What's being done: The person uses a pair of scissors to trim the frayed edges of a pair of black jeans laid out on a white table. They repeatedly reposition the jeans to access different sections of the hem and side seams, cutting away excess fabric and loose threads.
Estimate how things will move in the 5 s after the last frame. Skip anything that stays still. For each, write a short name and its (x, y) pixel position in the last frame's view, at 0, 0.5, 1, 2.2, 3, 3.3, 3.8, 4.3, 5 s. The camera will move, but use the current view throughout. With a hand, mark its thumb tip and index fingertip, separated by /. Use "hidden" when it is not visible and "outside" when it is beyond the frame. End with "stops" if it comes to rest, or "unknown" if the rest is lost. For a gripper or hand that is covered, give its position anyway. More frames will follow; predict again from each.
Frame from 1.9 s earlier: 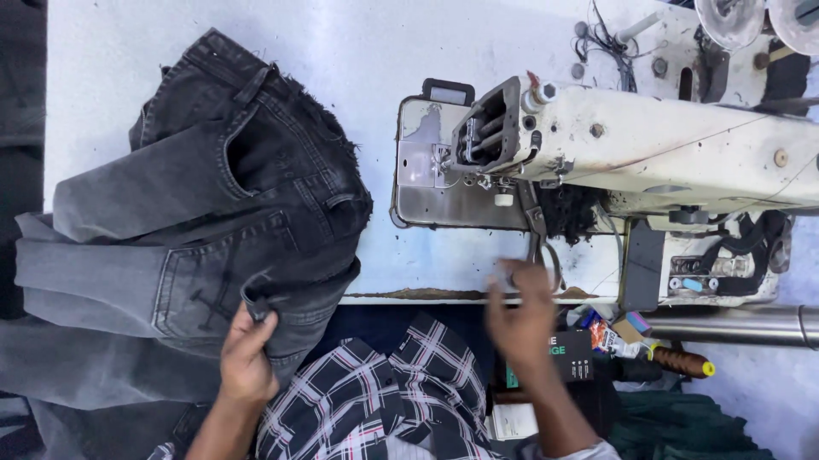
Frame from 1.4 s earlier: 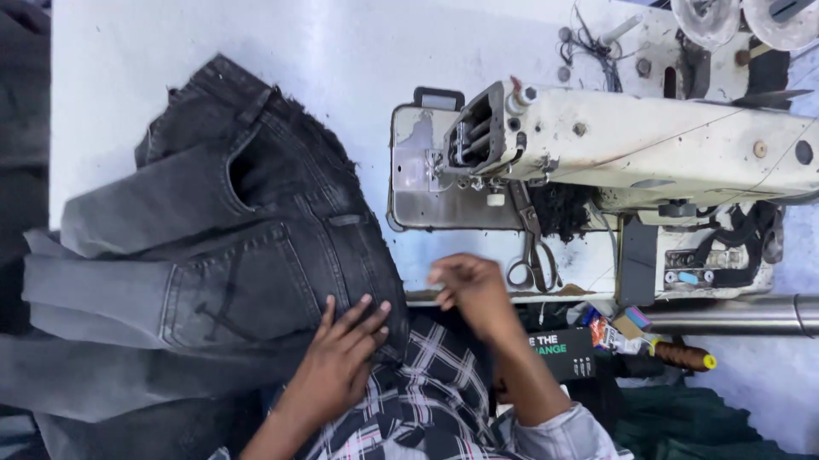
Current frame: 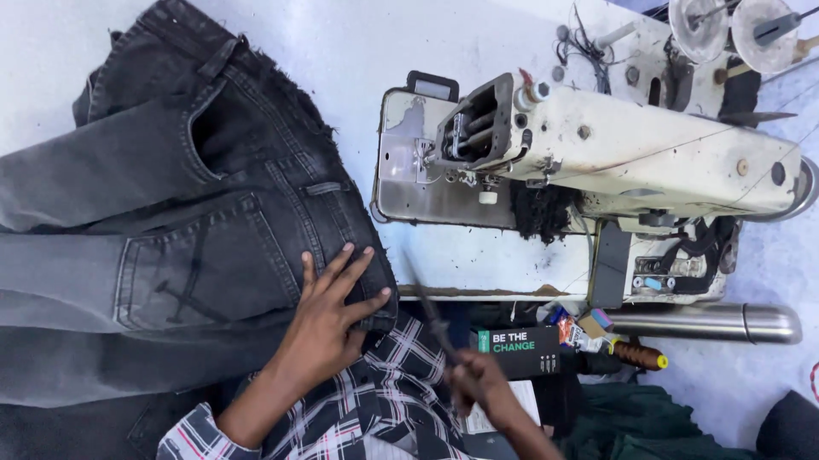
black jeans: (177, 224) (166, 233) (165, 233) (169, 242) (179, 249) outside (143, 237) (153, 229) (152, 221)
large metal scissors: (438, 326) (408, 314) (404, 309) (391, 280) (524, 226) stops
left hand: (355, 332)/(388, 299) (355, 334)/(385, 299) (355, 338)/(384, 304) (347, 363)/(381, 330) (183, 106)/(143, 104) (78, 317)/(23, 250) (317, 131)/(282, 59) (338, 181)/(352, 140) (346, 199)/(377, 164)
right hand: (457, 362)/(454, 370) (411, 348)/(413, 359) (409, 344)/(413, 355) (396, 315)/(402, 334) (373, 246)/(408, 193) (211, 336)/(197, 322) (354, 295)/(345, 287) (375, 277)/(387, 260) (381, 241)/(418, 183)

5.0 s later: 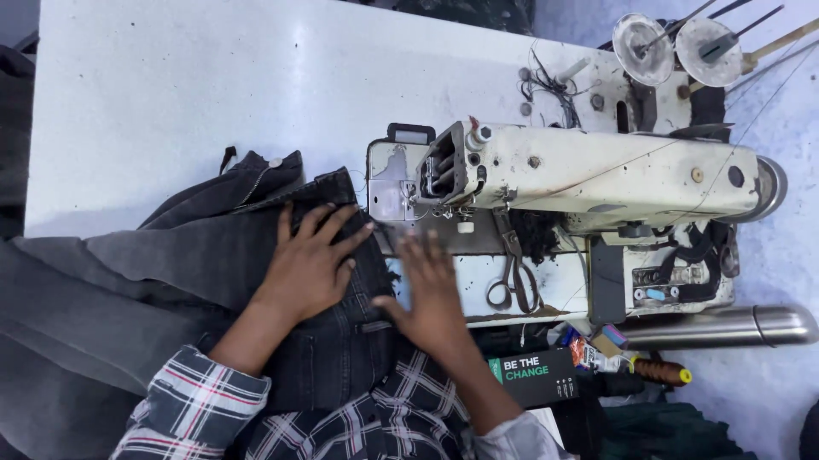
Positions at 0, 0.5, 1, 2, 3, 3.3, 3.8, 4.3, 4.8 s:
black jeans: (186, 300) (199, 287) (196, 301) (191, 302) (188, 301) (189, 301) (208, 306) (202, 318) (209, 318)
large metal scissors: (513, 262) (510, 257) (485, 316) (456, 327) (440, 331) (425, 334) (417, 354) (420, 357) (446, 399)
left hand: (345, 260)/(369, 227) (377, 295)/(366, 262) (356, 288)/(358, 265) (340, 259)/(334, 211) (342, 266)/(341, 205) (343, 268)/(339, 204) (375, 345)/(355, 305) (382, 376)/(367, 305) (376, 364)/(382, 331)
right hand: (380, 293)/(407, 238) (515, 280)/(526, 255) (478, 325)/(477, 339) (449, 362)/(472, 365) (436, 368)/(465, 372) (430, 371)/(452, 374) (434, 397)/(447, 399) (434, 403)/(445, 413) (468, 441)/(464, 447)

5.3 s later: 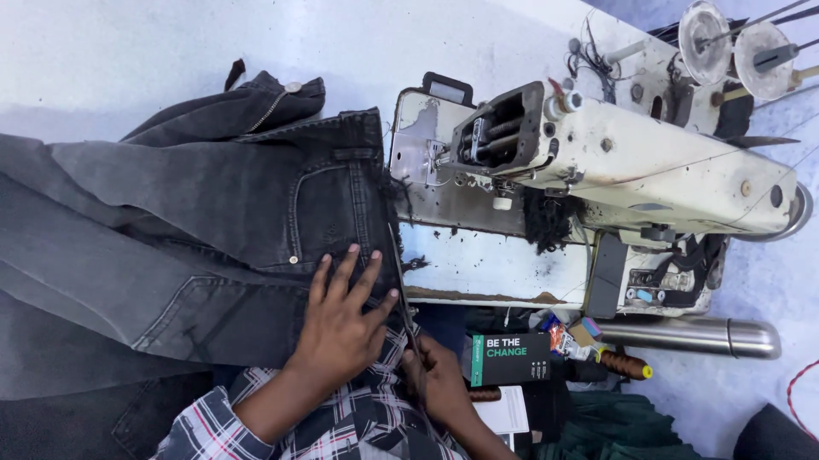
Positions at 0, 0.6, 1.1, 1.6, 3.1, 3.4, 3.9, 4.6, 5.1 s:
large metal scissors: (408, 317) (408, 315) (406, 311) (408, 312) (406, 303) (405, 296) (406, 297) (405, 285) (405, 277)
left hand: (383, 325)/(394, 295) (383, 324)/(396, 297) (386, 333)/(391, 302) (363, 195)/(367, 158) (360, 198)/(359, 178) (359, 196)/(358, 155) stops
right hand: (404, 352)/(402, 359) (399, 355)/(406, 366) (398, 339)/(397, 343) (403, 346)/(407, 361) (405, 333)/(402, 353) (398, 327)/(401, 344) (403, 329)/(404, 351) (400, 316)/(404, 341) (399, 310)/(405, 335)

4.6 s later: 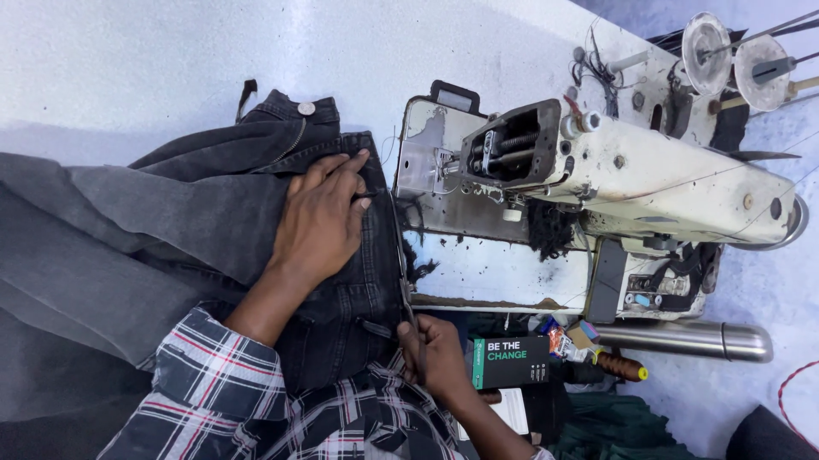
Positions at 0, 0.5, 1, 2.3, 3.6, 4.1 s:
large metal scissors: (406, 291) (406, 284) (404, 278) (395, 269) (438, 297) (446, 301)
left hand: (365, 202)/(363, 155) (365, 207)/(362, 161) (369, 218)/(355, 210) (358, 224)/(351, 218) (392, 208)/(382, 206) (379, 213)/(374, 201)
right hand: (400, 323)/(404, 347) (400, 317)/(405, 341) (401, 309)/(399, 333) (392, 295)/(390, 321) (435, 333)/(431, 352) (441, 341)/(437, 360)

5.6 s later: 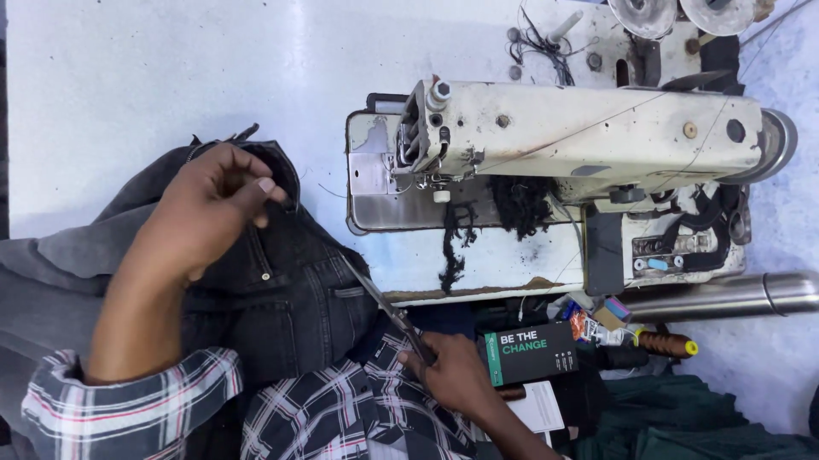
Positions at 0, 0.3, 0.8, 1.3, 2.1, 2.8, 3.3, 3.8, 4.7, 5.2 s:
black jeans: (179, 287) (179, 289) (171, 286) (173, 282) (189, 275) stops
large metal scissors: (395, 317) (394, 331) (373, 293) (375, 304) (411, 320) (416, 317) (401, 326) stops
left hand: (265, 183)/(265, 182) (263, 208)/(266, 191) (275, 215)/(275, 203) (262, 236)/(256, 224) (334, 231)/(332, 186) (339, 225)/(330, 219) (317, 215)/(320, 211) (335, 224)/(342, 216) (341, 246)/(345, 233) (337, 234)/(338, 228)
right hand: (400, 357)/(431, 367) (411, 373)/(428, 379) (381, 329)/(392, 347) (385, 340)/(402, 353) (423, 359)/(432, 370) (422, 357)/(429, 370) (412, 370)/(422, 379) stops

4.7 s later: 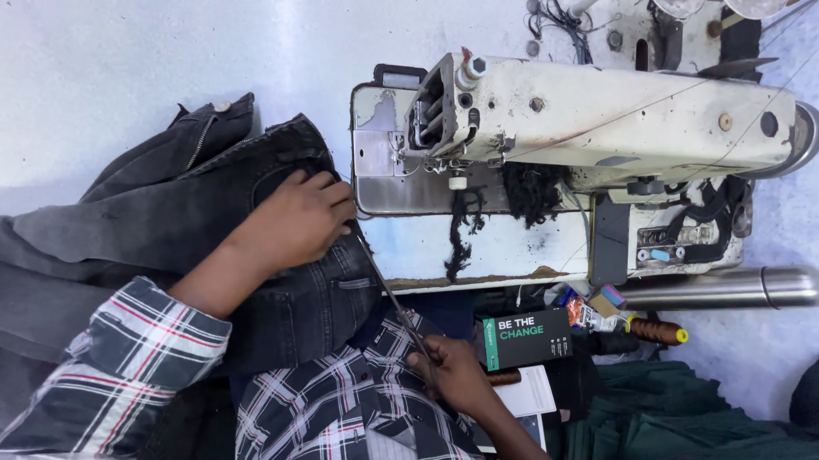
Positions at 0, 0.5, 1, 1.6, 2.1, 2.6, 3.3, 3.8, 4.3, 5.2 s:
black jeans: (179, 262) (176, 265) (177, 266) (175, 260) (178, 263) (179, 265) (179, 266) (180, 276) (186, 276) (180, 289)
large metal scissors: (401, 313) (404, 314) (401, 318) (399, 311) (404, 314) (402, 317) (401, 316) (422, 320) (436, 345) (411, 305)
left hand: (343, 232)/(347, 218) (339, 218)/(341, 212) (333, 210)/(339, 202) (331, 200)/(343, 188) (337, 215)/(343, 206) (331, 219)/(344, 198) (342, 217)/(337, 209) (341, 216)/(338, 208) (361, 316)/(367, 283) (370, 321)/(367, 282)
right hand: (410, 357)/(425, 371) (410, 356)/(424, 371) (410, 362)/(419, 375) (401, 349)/(415, 369) (406, 350)/(415, 368) (406, 357)/(418, 375) (404, 351)/(419, 374) (428, 359)/(433, 379) (449, 383)/(449, 393) (414, 341)/(416, 363)

